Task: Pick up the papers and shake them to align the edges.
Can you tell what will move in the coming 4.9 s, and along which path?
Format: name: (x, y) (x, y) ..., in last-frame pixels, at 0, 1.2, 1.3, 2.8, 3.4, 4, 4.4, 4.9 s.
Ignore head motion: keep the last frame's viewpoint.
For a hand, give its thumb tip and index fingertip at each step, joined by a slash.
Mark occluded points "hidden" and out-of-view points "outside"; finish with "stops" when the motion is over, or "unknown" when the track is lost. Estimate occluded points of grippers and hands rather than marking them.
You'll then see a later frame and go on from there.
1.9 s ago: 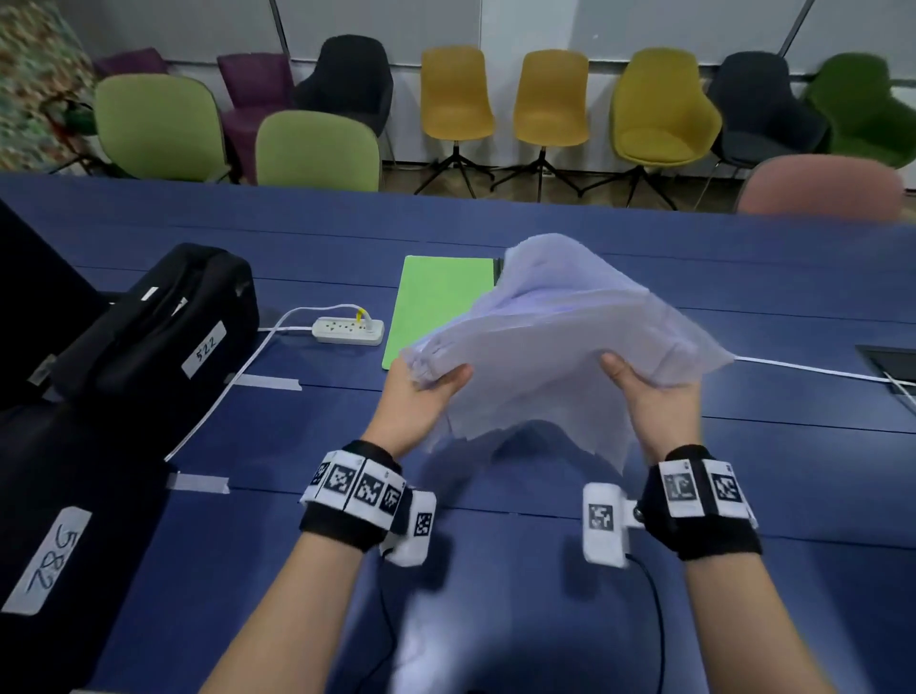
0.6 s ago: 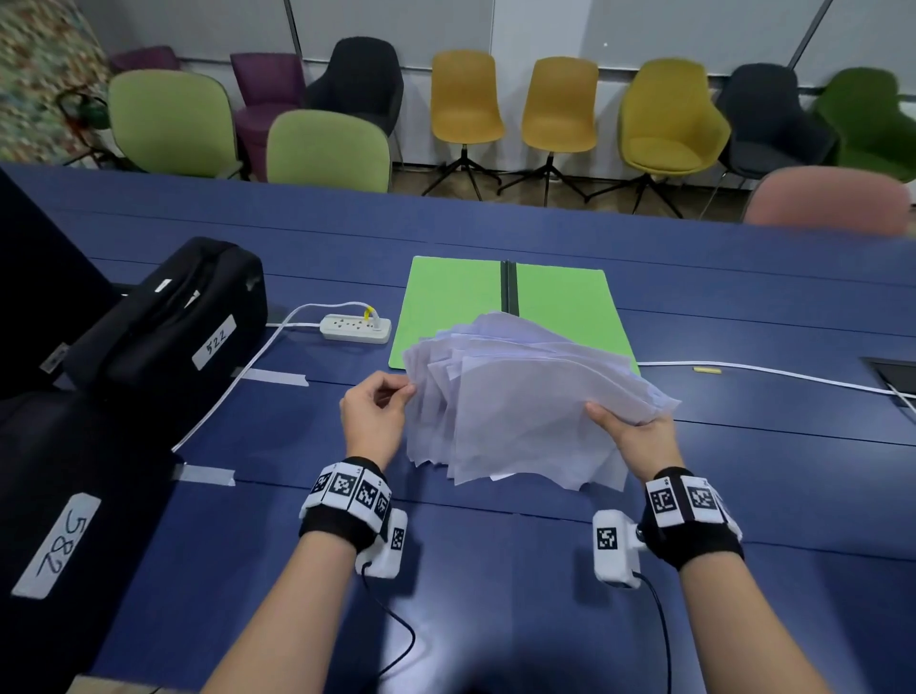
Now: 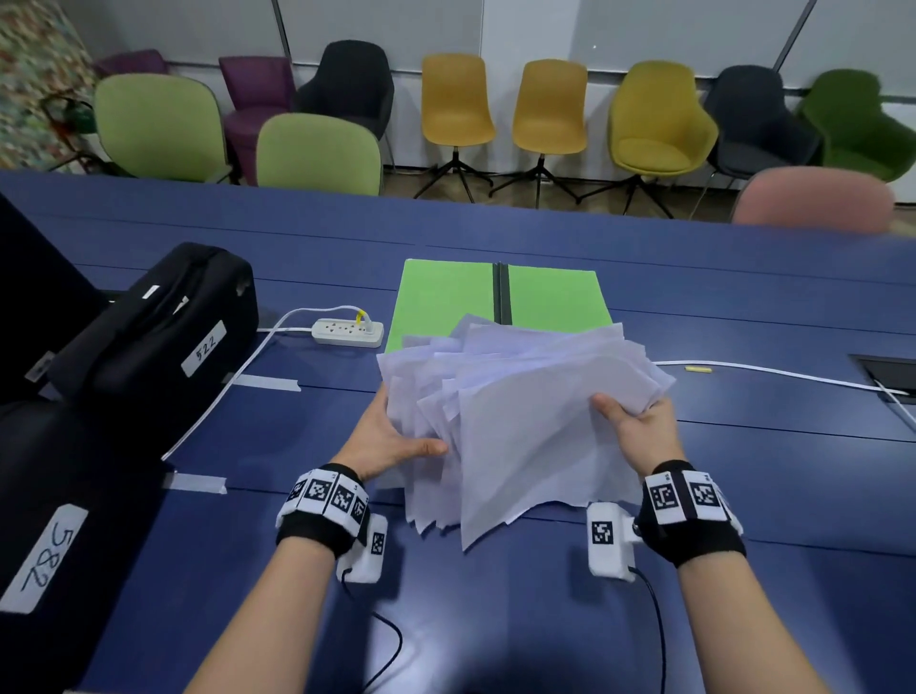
left hand: (452, 449)/(424, 380) (456, 443)/(459, 388) (473, 437)/(470, 370) (470, 325)/(434, 377) (473, 336)/(432, 392) (487, 412)/(469, 390) (419, 431)/(428, 436) (372, 355)/(374, 375)
right hand: (593, 394)/(604, 385) (568, 443)/(572, 398) (562, 431)/(568, 387) (604, 379)/(596, 372) (540, 414)/(575, 331) (525, 384)/(552, 394) (552, 369)/(559, 376) (588, 390)/(592, 393)

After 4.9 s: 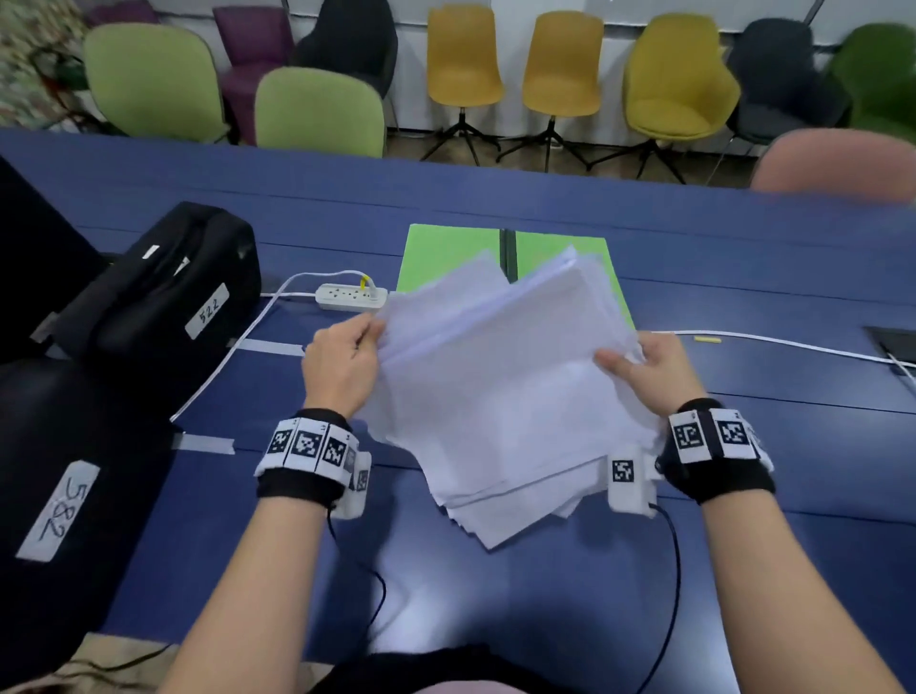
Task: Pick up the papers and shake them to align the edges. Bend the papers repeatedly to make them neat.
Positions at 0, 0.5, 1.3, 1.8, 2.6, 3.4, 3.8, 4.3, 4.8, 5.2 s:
stack of white papers: (508, 398) (522, 500) (489, 507) (495, 481) (499, 387) (505, 421) (509, 401) (518, 377) (525, 364) (524, 364)
loose white paper sheet: (437, 301) (378, 353) hidden hidden hidden hidden hidden hidden hidden hidden
left hand: (375, 318)/(378, 338) (284, 320)/(299, 335) (396, 485)/(391, 475) (406, 469)/(398, 467) (415, 389)/(402, 369) (349, 392)/(365, 386) (387, 463)/(396, 431) (413, 399)/(396, 354) (405, 369)/(404, 342) (433, 380)/(426, 380)
right hand: (594, 356)/(598, 359) (603, 495)/(608, 497) (555, 488)/(558, 498) (580, 486)/(583, 478) (572, 415)/(575, 406) (580, 428)/(588, 427) (593, 396)/(595, 388) (612, 358)/(617, 344) (635, 349)/(625, 332) (594, 388)/(600, 375)

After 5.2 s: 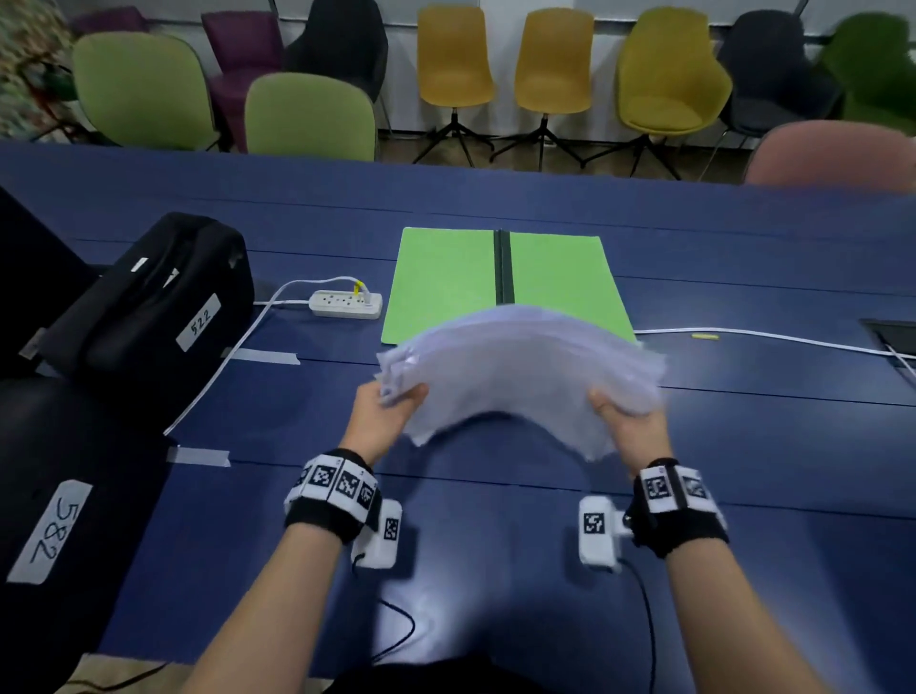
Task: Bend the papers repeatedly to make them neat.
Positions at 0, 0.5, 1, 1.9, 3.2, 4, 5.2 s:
stack of white papers: (521, 369) (512, 407) (510, 405) (503, 413) (515, 412) (512, 423) (509, 427)
left hand: (428, 388)/(422, 388) (437, 370)/(411, 360) (438, 366)/(415, 361) (388, 347)/(398, 362) (431, 427)/(429, 385) (401, 434)/(411, 406) (408, 463)/(416, 419)
right hand: (592, 393)/(599, 379) (616, 378)/(610, 381) (572, 447)/(593, 416) (587, 396)/(593, 396) (615, 393)/(606, 392) (586, 418)/(589, 417) (590, 422)/(593, 419)

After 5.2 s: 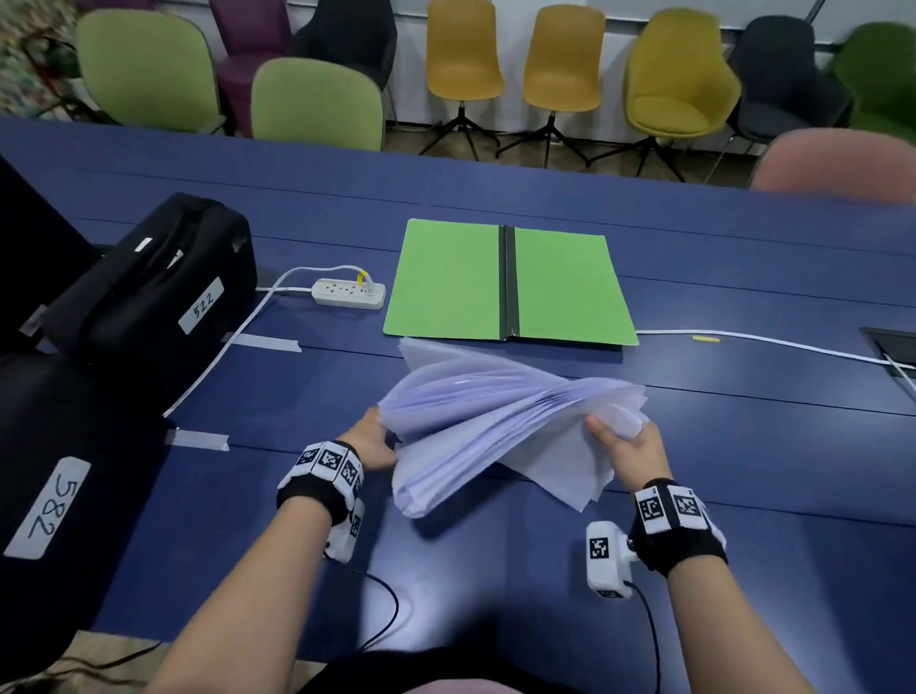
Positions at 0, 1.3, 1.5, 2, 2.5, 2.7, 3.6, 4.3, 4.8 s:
stack of white papers: (508, 421) (523, 353) (503, 400) (509, 399) (510, 403) (509, 400) (506, 393) (494, 406) (499, 376)
left hand: (407, 454)/(416, 411) (430, 371)/(427, 347) (436, 394)/(419, 374) (435, 334)/(425, 341) (425, 349)/(412, 349) (426, 350)/(411, 350) (444, 346)/(426, 334) (417, 335)/(418, 339) (422, 303)/(412, 311)
right hand: (589, 419)/(592, 416) (608, 355)/(610, 355) (575, 394)/(584, 380) (607, 362)/(605, 367) (613, 376)/(617, 376) (611, 377)/(612, 372) (578, 397)/(590, 389) (545, 423)/(574, 404) (578, 385)/(580, 377)

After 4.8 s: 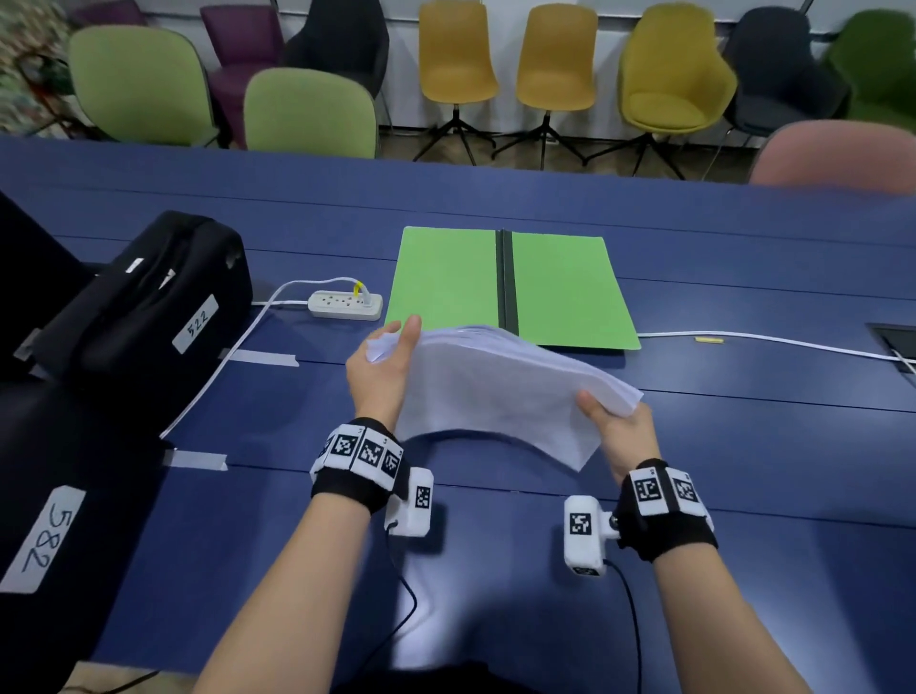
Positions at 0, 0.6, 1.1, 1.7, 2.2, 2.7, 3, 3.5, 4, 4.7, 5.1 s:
stack of white papers: (498, 389) (491, 437) (494, 429) (502, 405) (512, 407) (515, 407) (522, 409) (519, 409) (519, 409) (515, 369) (517, 398)
left hand: (417, 317)/(407, 324) (457, 362)/(433, 335) (469, 370)/(455, 380) (451, 364)/(455, 363) (460, 326)/(465, 335) (470, 324)/(463, 332) (468, 321)/(454, 347) (466, 324)/(451, 329) (470, 324)/(468, 336) (455, 308)/(470, 320) (468, 312)/(474, 336)
right hand: (579, 395)/(581, 387) (554, 410)/(556, 418) (567, 375)/(571, 396) (563, 382)/(553, 379) (591, 342)/(589, 381) (590, 354)/(594, 354) (608, 351)/(609, 360) (605, 364)/(618, 360) (597, 366)/(600, 365) (560, 356)/(575, 344) (585, 341)/(561, 343)

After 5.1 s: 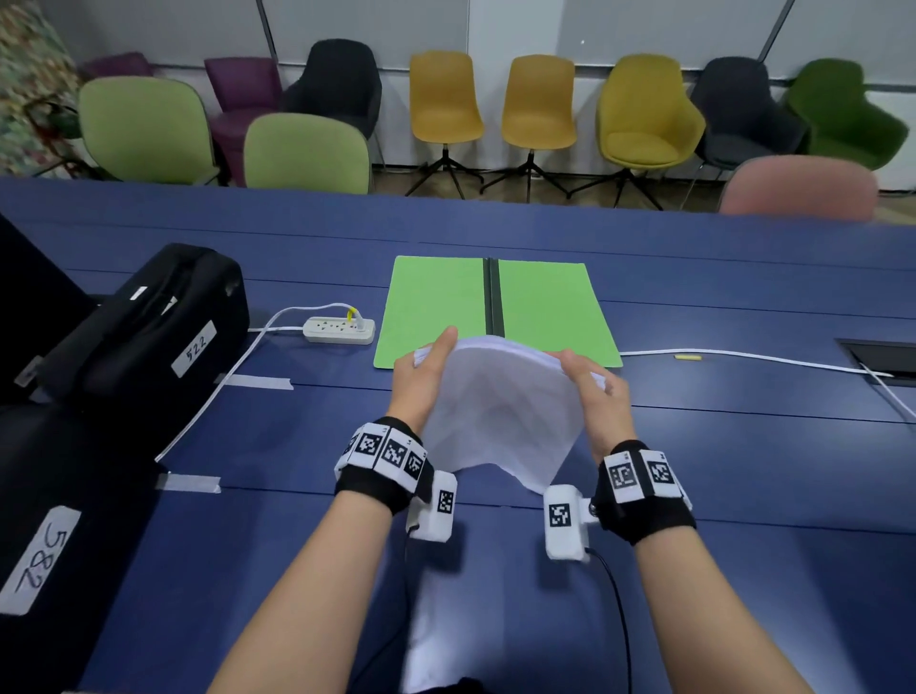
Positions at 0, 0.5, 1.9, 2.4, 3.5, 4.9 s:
stack of white papers: (504, 406) (505, 417) (466, 441) (488, 381) (492, 420) (475, 420)
left hand: (457, 327)/(463, 349) (463, 323)/(456, 359) (361, 374)/(374, 359) (405, 373)/(409, 359) (396, 361)/(387, 381) (462, 350)/(456, 350)
right hand: (564, 351)/(544, 355) (550, 373)/(548, 367) (589, 424)/(574, 411) (561, 372)/(559, 375) (564, 420)/(563, 414) (522, 439)/(545, 449)

